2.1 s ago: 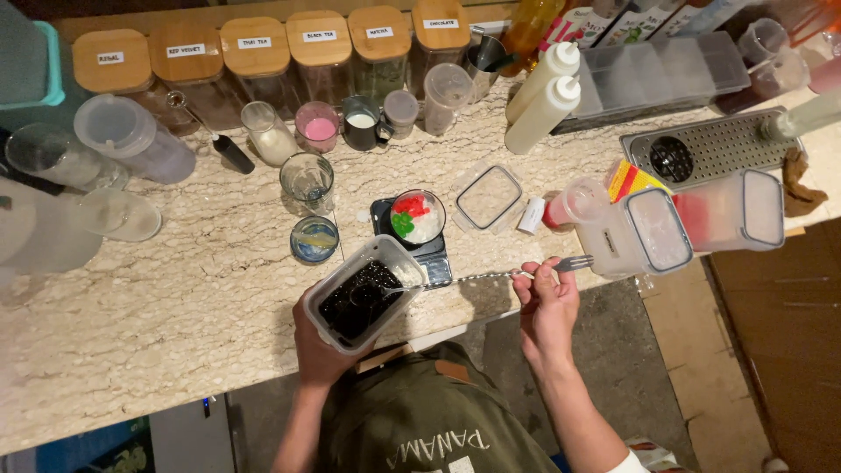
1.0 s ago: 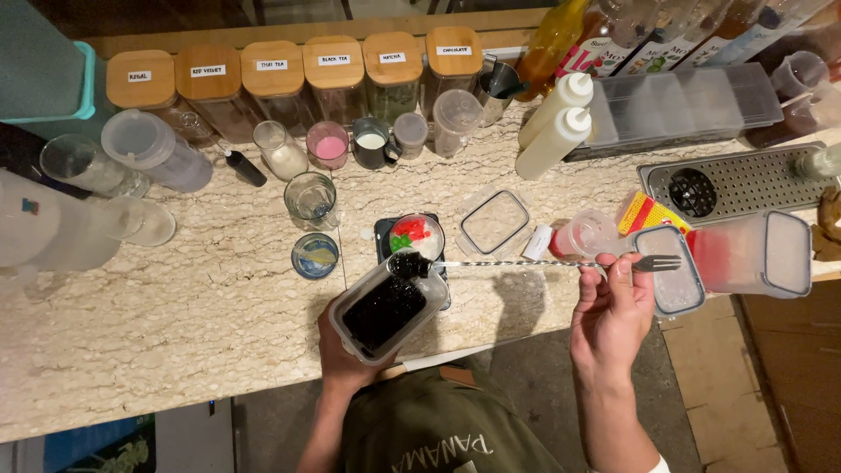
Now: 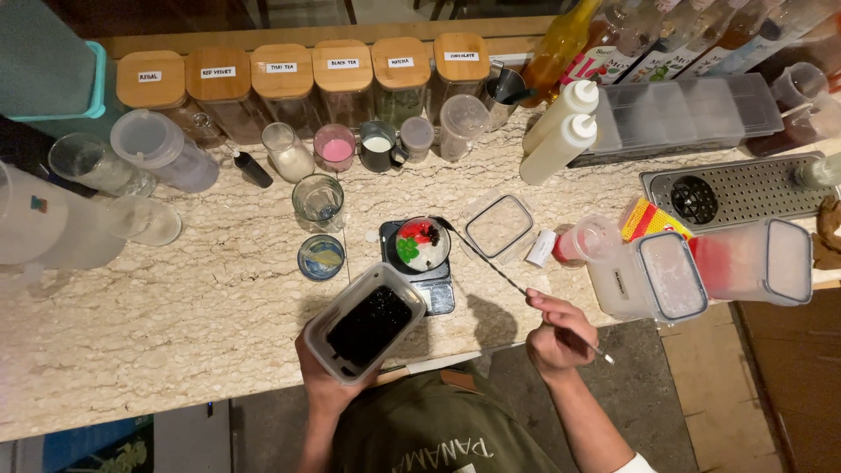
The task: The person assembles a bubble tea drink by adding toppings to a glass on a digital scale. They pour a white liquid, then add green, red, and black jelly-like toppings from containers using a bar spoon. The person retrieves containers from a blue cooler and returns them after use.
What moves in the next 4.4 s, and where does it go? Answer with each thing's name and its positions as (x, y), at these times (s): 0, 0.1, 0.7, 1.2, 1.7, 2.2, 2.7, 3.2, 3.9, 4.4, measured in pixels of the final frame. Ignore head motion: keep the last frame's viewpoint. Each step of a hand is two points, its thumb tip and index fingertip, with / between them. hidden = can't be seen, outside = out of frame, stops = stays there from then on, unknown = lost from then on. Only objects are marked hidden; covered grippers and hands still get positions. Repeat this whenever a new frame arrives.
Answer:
clear plastic container of black jelly: (365, 322) (363, 322) (377, 332) (396, 337) (394, 332) (398, 329) (392, 336) (382, 335) (384, 338) (379, 332)
twisted metal bar spoon with fork end: (518, 286) (519, 292) (532, 305) (457, 325) (471, 319) (490, 302) (539, 257) (530, 268) (548, 273) (443, 319)
left hand: (384, 347)/(361, 316) (379, 354)/(336, 314) (393, 364)/(350, 322) (401, 368)/(361, 322) (399, 364)/(362, 318) (403, 362)/(379, 312) (400, 369)/(367, 321) (393, 367)/(354, 323) (395, 366)/(353, 325) (384, 365)/(333, 318)
right hand: (542, 311)/(547, 315) (543, 323)/(549, 321) (611, 302)/(617, 297) (494, 310)/(495, 306) (532, 295)/(536, 293) (561, 285)/(563, 283) (615, 266)/(618, 266) (570, 279)/(576, 284) (629, 285)/(635, 286) (486, 311)/(481, 311)

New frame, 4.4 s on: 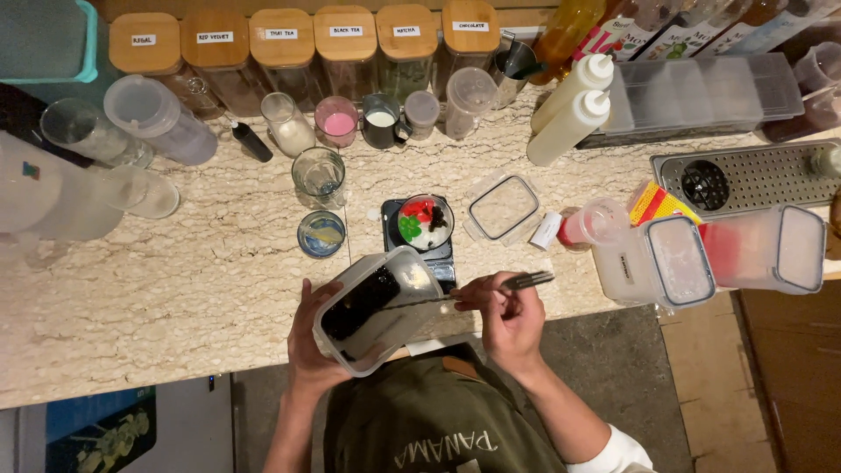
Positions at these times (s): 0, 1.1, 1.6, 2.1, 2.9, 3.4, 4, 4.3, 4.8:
clear plastic container of black jelly: (378, 310) (392, 312) (389, 320) (373, 323) (397, 328) (402, 329) (401, 331) stops
twisted metal bar spoon with fork end: (444, 298) (507, 271) (542, 246) (536, 281) (506, 313) (483, 314) (475, 323) (478, 316) (475, 313)
left hand: (382, 343)/(332, 294) (397, 348)/(357, 292) (388, 349)/(354, 298) (378, 351)/(344, 307) (403, 364)/(370, 315) (404, 363)/(373, 315) (405, 363)/(373, 316) (402, 362)/(350, 315) (405, 361)/(361, 314)
right hand: (488, 290)/(483, 291) (583, 266)/(589, 263) (609, 261)/(610, 262) (577, 306)/(587, 318) (563, 308)/(567, 308) (537, 304)/(542, 303) (529, 316)/(534, 312) (548, 302)/(554, 296) (547, 297)/(550, 295)

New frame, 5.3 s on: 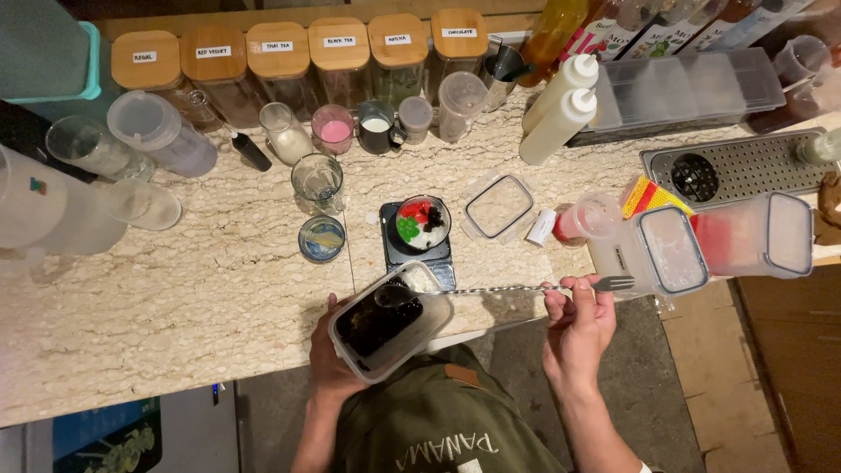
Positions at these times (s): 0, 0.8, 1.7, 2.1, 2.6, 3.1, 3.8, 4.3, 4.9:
clear plastic container of black jelly: (389, 322) (306, 324) (312, 328) (330, 346) (328, 342) (327, 337) (321, 318) stops
twisted metal bar spoon with fork end: (502, 289) (537, 264) (493, 318) (393, 366) (391, 357) (415, 344) (417, 329) (489, 295) (479, 294)
left hand: (392, 354)/(359, 308) (325, 360)/(264, 331) (323, 366)/(276, 316) (337, 372)/(285, 338) (333, 370)/(289, 330) (332, 367)/(292, 322) (332, 352)/(274, 311) stops
right hand: (581, 281)/(587, 279) (586, 286)/(590, 289) (522, 355)/(528, 362) (409, 376)/(415, 379) (429, 356)/(433, 355) (473, 345)/(477, 343) (508, 341)/(511, 338) (563, 333)/(567, 332) (484, 339)/(504, 343)

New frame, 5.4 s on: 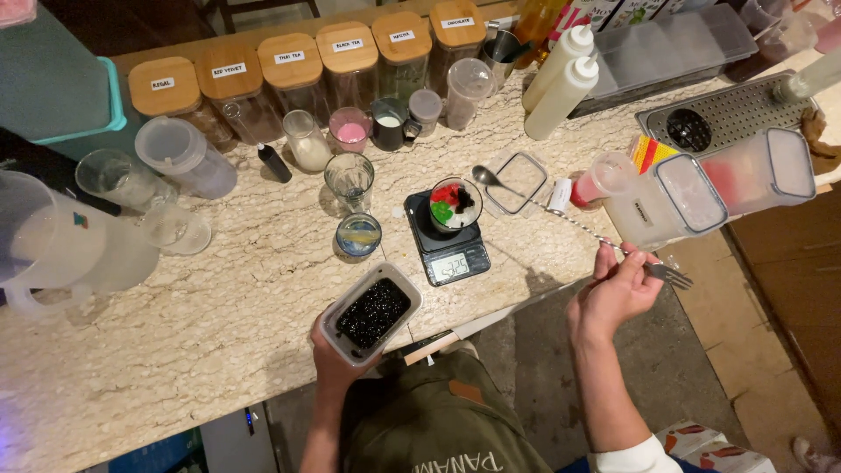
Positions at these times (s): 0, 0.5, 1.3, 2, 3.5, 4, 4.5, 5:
clear plastic container of black jelly: (371, 313) (363, 327) (459, 300) (546, 275) (551, 280) (575, 265) (584, 259) (609, 310)
twisted metal bar spoon with fork end: (576, 225) (605, 40) (499, 32) stops
clear snap lid with dark seal: (515, 183) (515, 183) (515, 183) (515, 183) (583, 261) (592, 253) (603, 247) (626, 300)
right hand: (643, 255)/(644, 257) (638, 41)/(637, 39) (681, 170)/(688, 162) (566, 199)/(563, 198) (597, 300)/(567, 224) (615, 291)/(584, 219) (673, 240)/(627, 212) (629, 348)/(660, 297)

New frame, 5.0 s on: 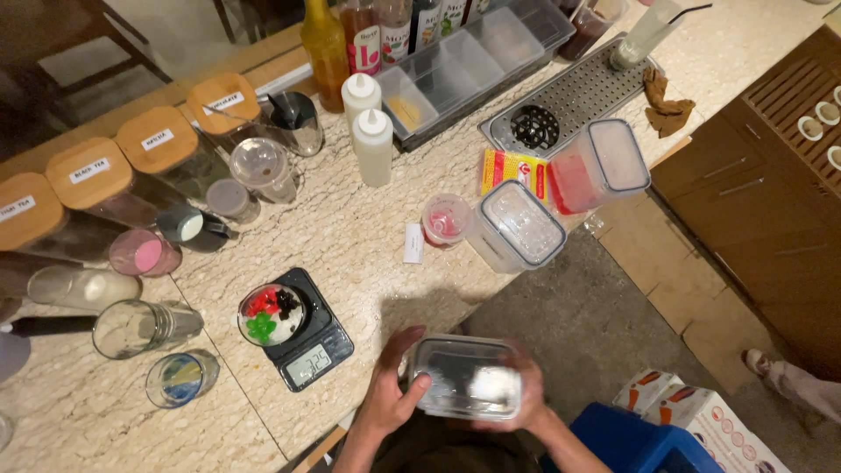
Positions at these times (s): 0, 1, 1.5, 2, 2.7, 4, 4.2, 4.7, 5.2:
clear plastic container of black jelly: (463, 380) (458, 149) stops
clear snap lid with dark seal: (465, 377) (464, 129) stops
clear plastic container of translucent jelly: (513, 230) (522, 229) (520, 248) (444, 318) (405, 336) (387, 359) (373, 372) (358, 402) (323, 432)
clear snap lid with blue-gray seal: (523, 223) (536, 219) (531, 238) (447, 316) (403, 339) (533, 252) (490, 254) (476, 250) (476, 250)
left hand: (424, 375)/(420, 332) (563, 264)/(560, 235) (531, 263)/(496, 253) (423, 323)/(406, 331) (423, 371)/(344, 335) (389, 402)/(355, 350) (387, 405)/(333, 378) (389, 422)/(305, 431) (345, 451)/(265, 472)
right hand: (483, 425)/(503, 357) (492, 165)/(507, 117) (551, 237)/(535, 206) (442, 281)/(431, 272) (387, 282)/(416, 279) (510, 259)/(526, 272) (499, 288)/(494, 280) (376, 208)/(380, 203) (256, 102)/(252, 105)

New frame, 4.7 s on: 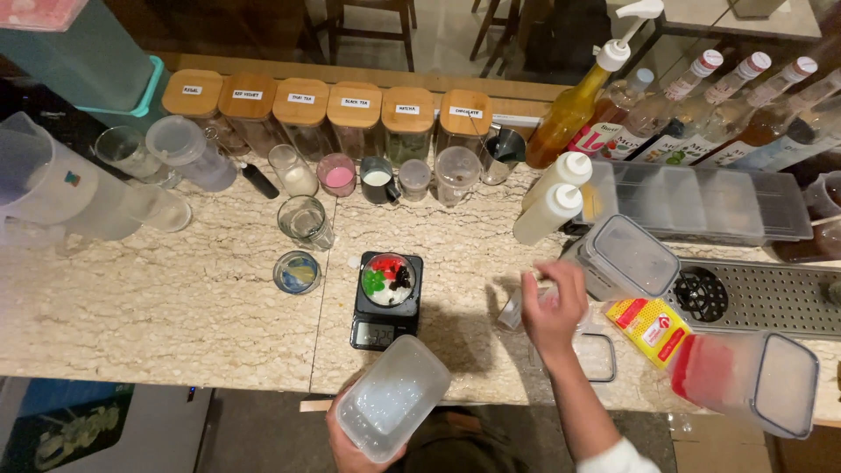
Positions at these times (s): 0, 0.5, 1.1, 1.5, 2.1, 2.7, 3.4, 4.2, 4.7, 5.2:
twisted metal bar spoon with fork end: (481, 134) (491, 136) (574, 304) (431, 363) (444, 360) (410, 346) (333, 335) (325, 329) (329, 320) (331, 412)
clear plastic container of translucent jelly: (392, 398) (333, 408) (343, 377) (357, 379) (342, 381) (289, 383) (237, 364) (248, 366) (209, 369) (209, 369)
left hand: (409, 435)/(349, 385) (366, 426)/(308, 389) (368, 410)/(316, 362) (378, 409)/(342, 358) (368, 412)/(320, 364) (324, 405)/(269, 378) (293, 385)/(226, 363) (293, 387)/(228, 365) (209, 446)/(169, 397) (169, 435)/(204, 380)
right hand: (529, 269)/(536, 268) (496, 134)/(492, 134) (655, 318)/(663, 326) (452, 361)/(450, 359) (482, 335)/(485, 334) (448, 323)/(451, 321) (352, 323)/(358, 323) (346, 299)/(349, 298) (359, 289)/(362, 291) (373, 415)/(392, 408)

